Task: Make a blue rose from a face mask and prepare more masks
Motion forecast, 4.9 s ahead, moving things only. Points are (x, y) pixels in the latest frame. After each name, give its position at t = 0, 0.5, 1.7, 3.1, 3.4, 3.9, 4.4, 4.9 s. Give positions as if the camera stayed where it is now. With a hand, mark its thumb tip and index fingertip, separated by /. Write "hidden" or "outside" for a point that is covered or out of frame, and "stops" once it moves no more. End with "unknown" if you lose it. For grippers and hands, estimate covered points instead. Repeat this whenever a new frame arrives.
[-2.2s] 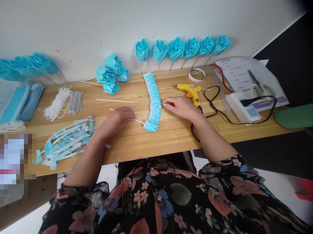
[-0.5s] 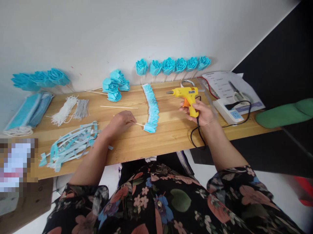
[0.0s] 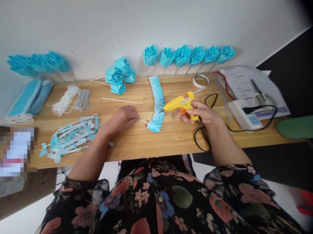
yellow hot glue gun: (182, 104) (177, 109) (175, 112) (177, 111) (173, 114) (183, 100) (183, 103) (180, 110)
right hand: (185, 111)/(181, 112) (180, 113)/(178, 118) (177, 119)/(174, 119) (179, 118)/(175, 117) (174, 122)/(170, 119) (182, 107)/(178, 108) (184, 109)/(181, 111) (180, 117)/(178, 116)

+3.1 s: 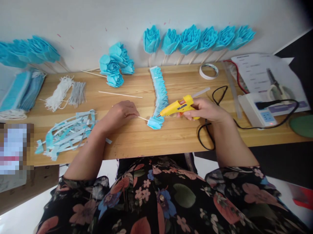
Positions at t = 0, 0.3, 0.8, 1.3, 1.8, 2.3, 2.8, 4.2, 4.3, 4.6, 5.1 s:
yellow hot glue gun: (180, 107) (176, 109) (188, 94) (188, 97) (184, 105) (184, 105) (190, 100) (186, 100) (186, 100) (187, 99) (188, 101)
right hand: (183, 115)/(179, 113) (177, 118)/(172, 115) (188, 101)/(182, 103) (189, 104)/(185, 106) (184, 112)/(182, 112) (184, 113)/(182, 113) (189, 108)/(186, 109) (184, 108)/(182, 108) (183, 107)/(182, 107) (183, 107)/(182, 107) (185, 109)/(185, 111)

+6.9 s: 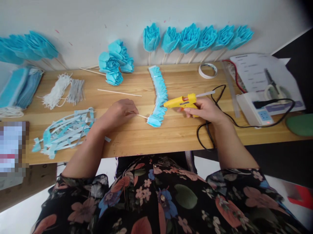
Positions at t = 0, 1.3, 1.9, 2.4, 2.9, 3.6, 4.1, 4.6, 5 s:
yellow hot glue gun: (184, 102) (188, 104) (184, 108) (184, 109) (187, 106) (182, 109) (184, 106) (186, 103) (186, 99)
right hand: (183, 110)/(181, 109) (189, 111)/(185, 112) (186, 114)/(182, 115) (185, 115)/(183, 117) (188, 113)/(184, 114) (183, 117)/(179, 115) (184, 115)/(184, 115) (185, 110)/(185, 112) (186, 106)/(184, 108)

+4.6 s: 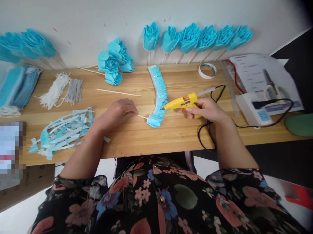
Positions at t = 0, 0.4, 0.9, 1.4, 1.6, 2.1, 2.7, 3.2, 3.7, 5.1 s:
yellow hot glue gun: (185, 103) (186, 100) (189, 96) (196, 84) (193, 82) (195, 82) (194, 85) (194, 85) (190, 89) (176, 106)
left hand: (138, 112)/(136, 117) (137, 112)/(137, 116) (137, 112)/(136, 117) (133, 111)/(133, 115) (133, 112)/(133, 114) (120, 96)/(123, 95) (127, 111)/(126, 114) (129, 109)/(129, 113) (130, 110)/(129, 114) (130, 112)/(129, 116)
right hand: (185, 110)/(185, 112) (186, 106)/(183, 108) (188, 103)/(185, 104) (194, 92)/(191, 92) (191, 90)/(188, 91) (195, 88)/(189, 94) (194, 90)/(188, 94) (194, 90)/(188, 95) (191, 95)/(186, 101) (180, 115)/(179, 115)

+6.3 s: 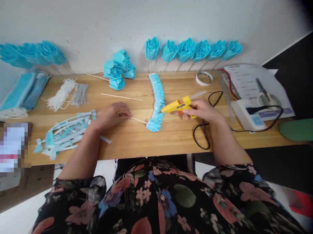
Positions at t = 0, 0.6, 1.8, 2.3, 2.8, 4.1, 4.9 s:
yellow hot glue gun: (180, 105) (184, 101) (188, 95) (186, 95) (182, 96) (183, 90) (182, 88)
right hand: (182, 111)/(178, 113) (183, 108)/(180, 109) (187, 100)/(183, 104) (185, 100)/(181, 103) (181, 101)/(178, 103) (182, 95)/(177, 98) (181, 94)/(177, 96)

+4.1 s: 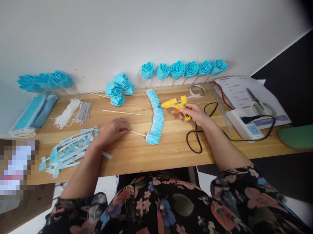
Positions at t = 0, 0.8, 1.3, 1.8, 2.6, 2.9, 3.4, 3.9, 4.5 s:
yellow hot glue gun: (178, 104) (176, 102) (178, 100) (180, 94) (173, 101) (176, 98) (173, 101) (177, 97) (173, 99)
right hand: (177, 109)/(173, 111) (176, 108)/(173, 109) (177, 106)/(174, 108) (178, 101)/(176, 100) (171, 107)/(170, 107) (173, 104)/(171, 106) (170, 108)/(170, 107) (174, 102)/(172, 103) (169, 105)/(170, 106)

